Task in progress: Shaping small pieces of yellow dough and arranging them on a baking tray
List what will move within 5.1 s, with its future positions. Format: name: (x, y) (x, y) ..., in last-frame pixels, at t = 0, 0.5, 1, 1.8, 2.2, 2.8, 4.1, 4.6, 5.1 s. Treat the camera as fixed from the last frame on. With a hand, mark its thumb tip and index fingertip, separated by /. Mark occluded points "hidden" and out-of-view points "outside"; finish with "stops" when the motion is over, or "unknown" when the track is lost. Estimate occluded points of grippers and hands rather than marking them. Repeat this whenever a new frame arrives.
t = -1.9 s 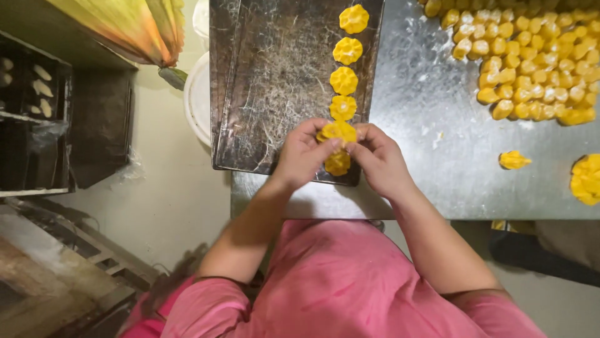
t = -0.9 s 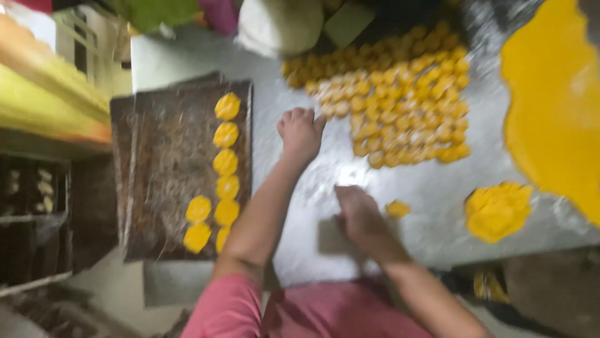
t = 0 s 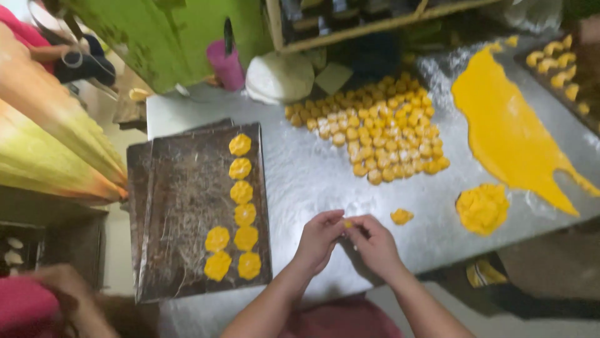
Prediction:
small yellow dough piece: (348, 224) (349, 247) (361, 239) (311, 254) (308, 262) (335, 253) (229, 241) (221, 213) (216, 213)
left hand: (348, 224)/(343, 214) (354, 253)/(351, 233) (363, 248)/(355, 231) (316, 266)/(308, 241) (311, 274)/(306, 251) (341, 265)/(333, 241) (233, 253)/(229, 237) (220, 212)/(218, 201) (322, 149)/(320, 130)
right hand: (349, 229)/(347, 223) (357, 253)/(357, 247) (368, 241)/(365, 240) (321, 264)/(323, 259) (317, 274)/(318, 268) (347, 260)/(345, 255) (240, 249)/(241, 245) (281, 249)/(279, 230) (363, 223)/(354, 209)

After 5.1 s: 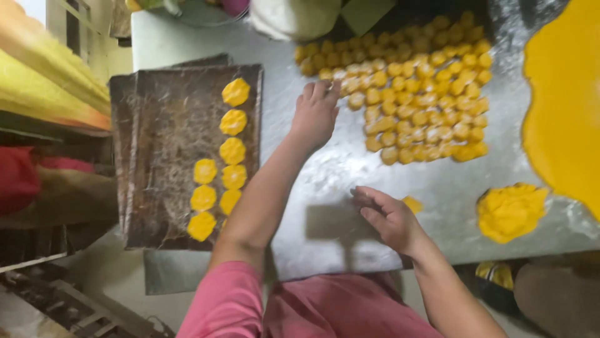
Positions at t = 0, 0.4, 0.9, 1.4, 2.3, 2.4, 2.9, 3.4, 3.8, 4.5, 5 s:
small yellow dough piece: (341, 93) (342, 97) (359, 170) (342, 219) (335, 217) (338, 228) (327, 257) (299, 260) (304, 281) (342, 287) (335, 286)
left hand: (335, 111)/(336, 86) (342, 107)/(337, 91) (352, 172)/(355, 159) (349, 219)/(352, 209) (338, 214)/(326, 194) (331, 221)/(323, 204) (324, 254)/(326, 218) (304, 258)/(301, 243) (307, 286)/(313, 265) (345, 294)/(348, 279) (337, 295)/(332, 281)
right hand: (364, 210)/(357, 190) (394, 190)/(385, 172) (361, 183)/(367, 159) (348, 231)/(351, 222) (337, 241)/(335, 219) (337, 248)/(335, 225) (318, 284)/(314, 253) (304, 274)/(307, 267) (311, 285)/(313, 283) (355, 288)/(345, 275) (352, 296)/(344, 278)

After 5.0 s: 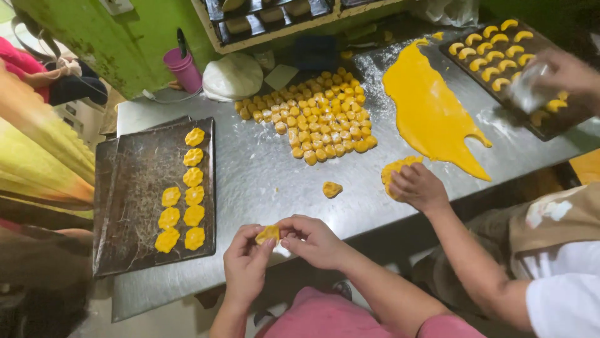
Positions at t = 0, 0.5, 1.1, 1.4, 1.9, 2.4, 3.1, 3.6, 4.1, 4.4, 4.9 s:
small yellow dough piece: (268, 235) (246, 271) (234, 281) (252, 241) (243, 221) (174, 178) stops
small yellow dough piece: (258, 115) (258, 115) (258, 115) (258, 115) (258, 115) (258, 115) (278, 143) (295, 166) (286, 209) (279, 223) (288, 219)
left hand: (271, 242)/(266, 233) (257, 272)/(249, 255) (249, 282)/(250, 259) (262, 246)/(254, 233) (253, 228)/(246, 217) (182, 179)/(178, 171) (253, 124)/(254, 118) (298, 172)/(285, 149) (287, 211)/(298, 188) (285, 228)/(297, 213) (291, 225)/(295, 209)
right hand: (282, 240)/(276, 229) (263, 275)/(261, 269) (252, 280)/(253, 278) (268, 251)/(266, 244) (257, 228)/(256, 225) (255, 221)/(258, 201) (321, 212)/(320, 197) (322, 195)/(319, 171) (270, 214)/(273, 200) (264, 232)/(278, 217) (295, 228)/(298, 223)

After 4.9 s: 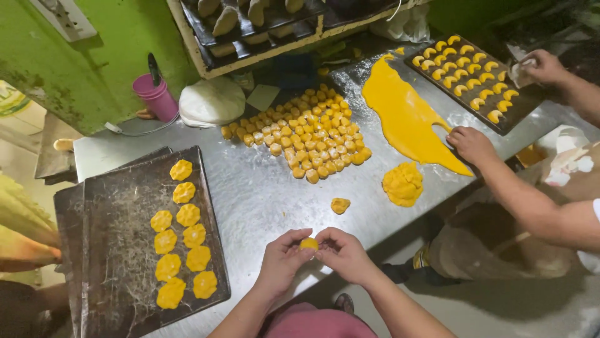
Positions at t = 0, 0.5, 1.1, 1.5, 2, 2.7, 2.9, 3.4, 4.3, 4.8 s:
small yellow dough piece: (308, 244) (307, 242) (275, 247) (267, 251) (286, 235) (263, 244) (246, 243) (203, 240) (154, 198) (154, 198)
small yellow dough piece: (248, 140) (248, 140) (248, 140) (248, 140) (248, 140) (248, 140) (248, 140) (248, 140) (248, 140) (275, 165)
left hand: (313, 250)/(311, 233) (314, 243)/(308, 234) (279, 256)/(273, 239) (272, 261)/(266, 243) (293, 240)/(283, 230) (274, 251)/(262, 238) (249, 247)/(237, 237) (196, 244)/(191, 234) (184, 166)/(178, 159) (251, 147)/(241, 135)
right hand: (315, 252)/(316, 246) (316, 247)/(315, 242) (286, 250)/(282, 246) (280, 255)/(277, 251) (305, 239)/(298, 230) (277, 243)/(274, 241) (259, 247)/(256, 241) (209, 243)/(207, 242) (317, 244)/(314, 235) (338, 200)/(330, 193)

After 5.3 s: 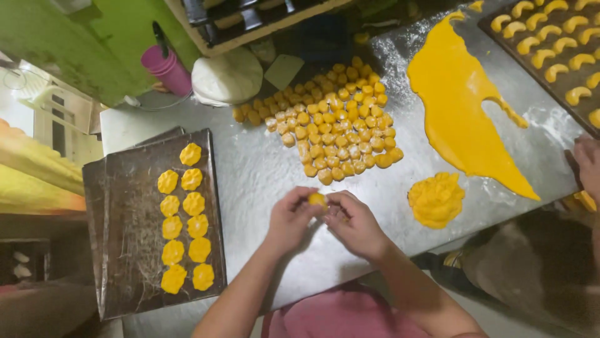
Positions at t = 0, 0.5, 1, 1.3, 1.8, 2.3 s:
small yellow dough piece: (317, 200) (286, 258) (273, 280) (288, 274) (295, 257) (288, 262)
left hand: (316, 206)/(312, 188) (282, 277)/(285, 254) (264, 301)/(266, 277) (278, 299)/(275, 272) (298, 281)/(291, 257) (296, 281)/(285, 263)
right hand: (325, 218)/(324, 199) (296, 262)/(294, 263) (275, 299)/(271, 290) (291, 292)/(291, 288) (309, 280)/(304, 270) (307, 287)/(297, 262)

